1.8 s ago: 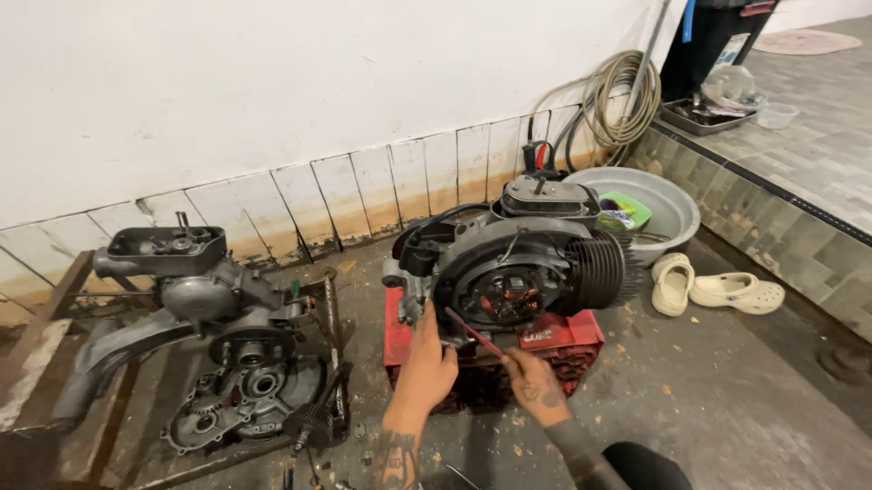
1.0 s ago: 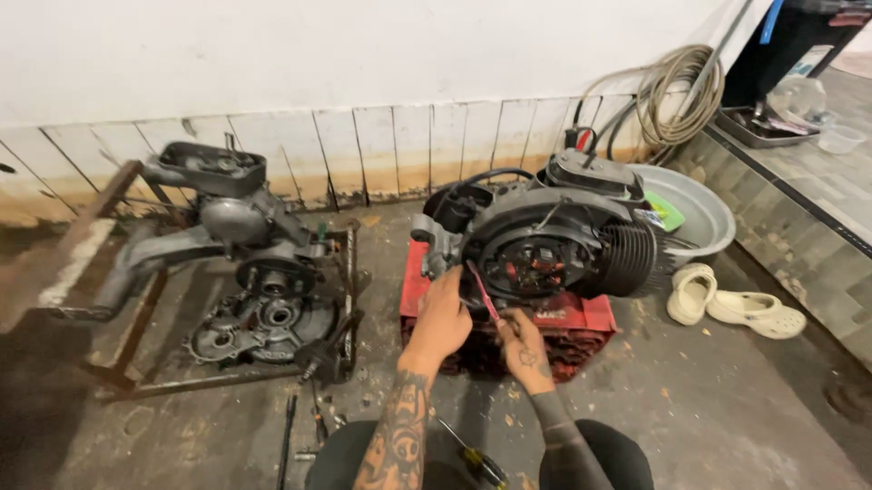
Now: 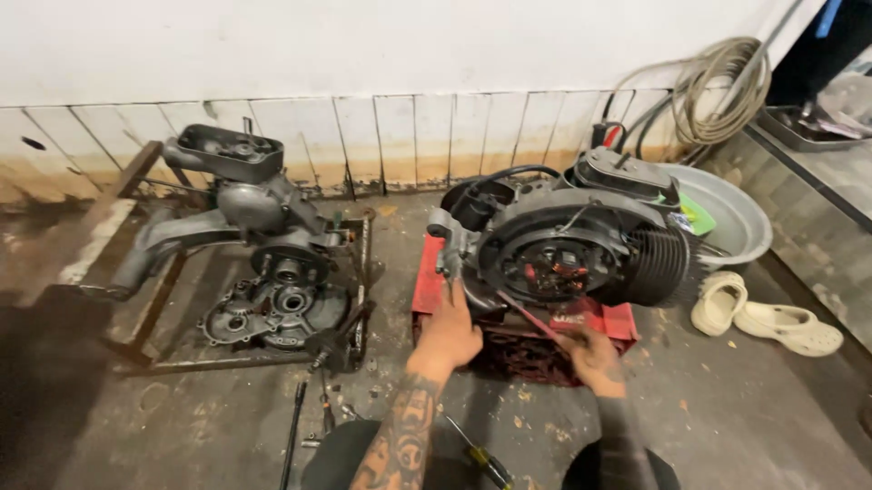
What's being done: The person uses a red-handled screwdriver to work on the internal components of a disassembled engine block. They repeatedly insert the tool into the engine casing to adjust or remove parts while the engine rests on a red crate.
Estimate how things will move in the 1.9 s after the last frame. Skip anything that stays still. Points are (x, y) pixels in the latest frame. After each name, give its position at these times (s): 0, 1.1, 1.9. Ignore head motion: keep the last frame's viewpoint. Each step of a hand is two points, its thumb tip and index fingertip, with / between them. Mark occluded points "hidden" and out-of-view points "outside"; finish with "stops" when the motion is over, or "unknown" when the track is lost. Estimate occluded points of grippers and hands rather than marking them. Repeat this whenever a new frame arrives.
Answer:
red-handled screwdriver-like tool: (533, 320) (495, 304) (500, 306)
right hand: (560, 342)/(564, 335) (513, 327)/(506, 330) (522, 338)/(514, 337)

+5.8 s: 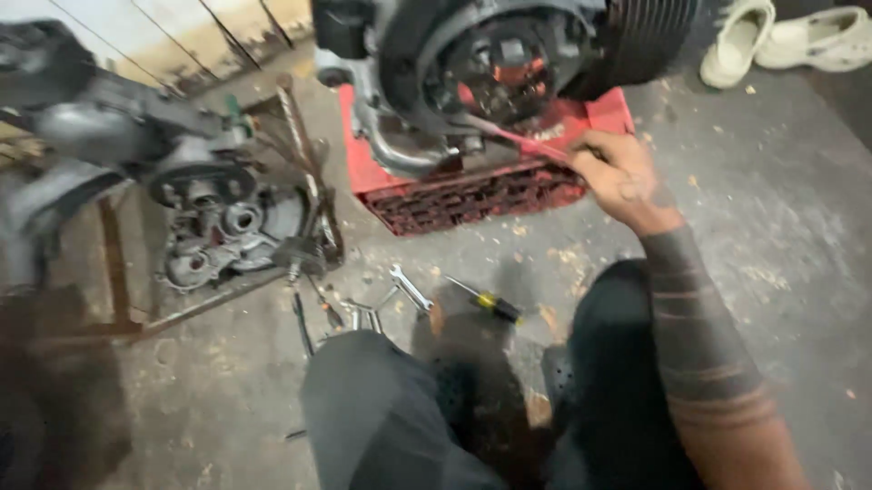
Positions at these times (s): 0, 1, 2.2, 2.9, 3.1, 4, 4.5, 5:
red-handled screwdriver-like tool: (526, 143) (531, 140) (523, 140) (489, 122) (466, 109) (513, 124) (517, 132) (602, 101)
left hand: (318, 249)/(186, 76) (465, 200)/(446, 159) (468, 208)/(448, 166) (450, 208)/(414, 153) (451, 205)/(414, 151) (465, 208)/(432, 158) (466, 212)/(437, 164) (466, 212)/(438, 165)
right hand: (574, 159)/(564, 161) (561, 157)/(561, 144) (577, 160)/(565, 143) (529, 148)/(525, 143) (490, 152)/(485, 140) (561, 140)/(555, 129) (570, 146)/(571, 132) (649, 110)/(656, 93)

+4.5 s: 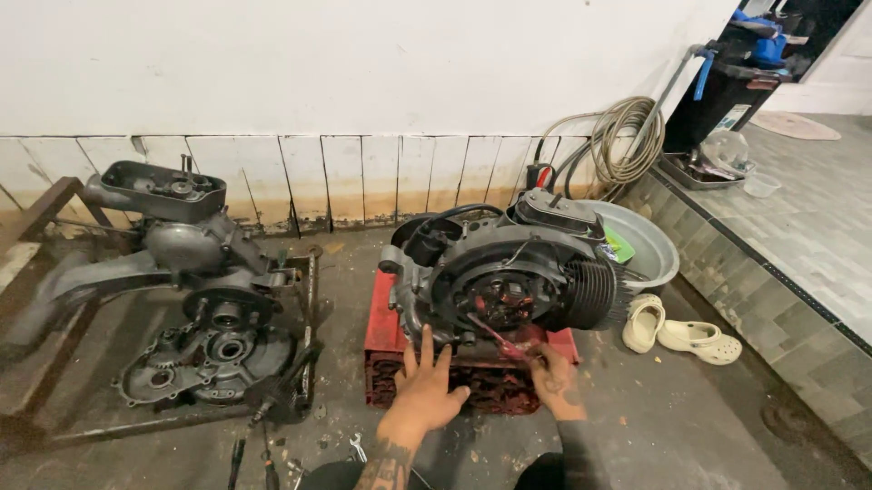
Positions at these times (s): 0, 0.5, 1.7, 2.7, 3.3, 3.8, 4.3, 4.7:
red-handled screwdriver-like tool: (500, 339) (565, 333) (538, 333) (485, 340) (467, 332) (548, 350) (464, 317) (474, 333)
left hand: (463, 391)/(444, 348) (461, 391)/(444, 349) (463, 394)/(444, 351) (459, 387)/(438, 344) (453, 377)/(430, 334) (454, 380)/(431, 336) (451, 378)/(432, 341) (451, 378)/(433, 344)
right hand: (539, 359)/(539, 349) (596, 347)/(599, 337) (541, 342)/(559, 334) (518, 368)/(509, 352) (492, 363)/(488, 355) (583, 364)/(576, 353) (483, 353)/(480, 342) (497, 362)/(492, 361)

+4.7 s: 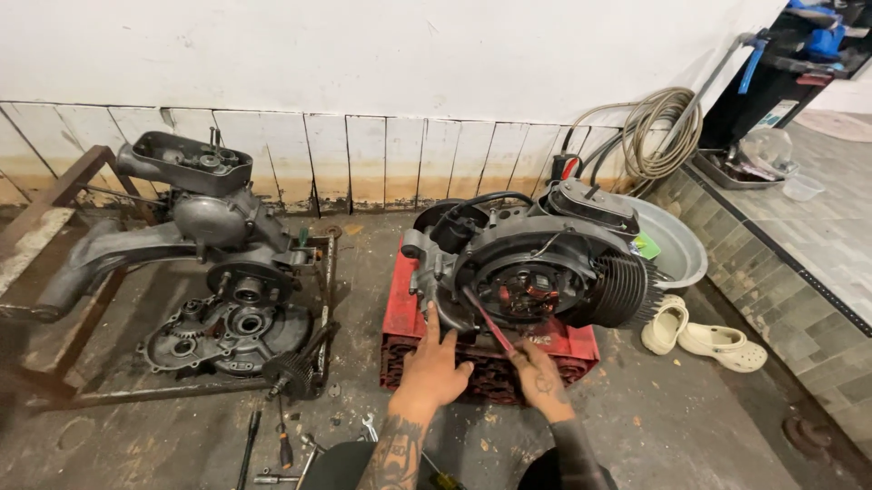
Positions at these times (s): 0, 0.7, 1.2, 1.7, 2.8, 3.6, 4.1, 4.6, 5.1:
red-handled screwdriver-like tool: (492, 324) (472, 328) (475, 314) (464, 322) (468, 309) (469, 307) (465, 308) (486, 286) (468, 306)
left hand: (466, 367)/(450, 332) (466, 354)/(451, 356) (462, 360)/(450, 351) (459, 354)/(452, 353) (458, 351)/(437, 312) (450, 350)/(435, 303) stops
right hand: (514, 355)/(508, 353) (482, 358)/(472, 356) (478, 348)/(468, 346) (467, 355)/(459, 354) (467, 347)/(458, 340) (470, 341)/(462, 333) (467, 337)/(458, 333) (479, 320)/(470, 318) (472, 334)/(462, 333)

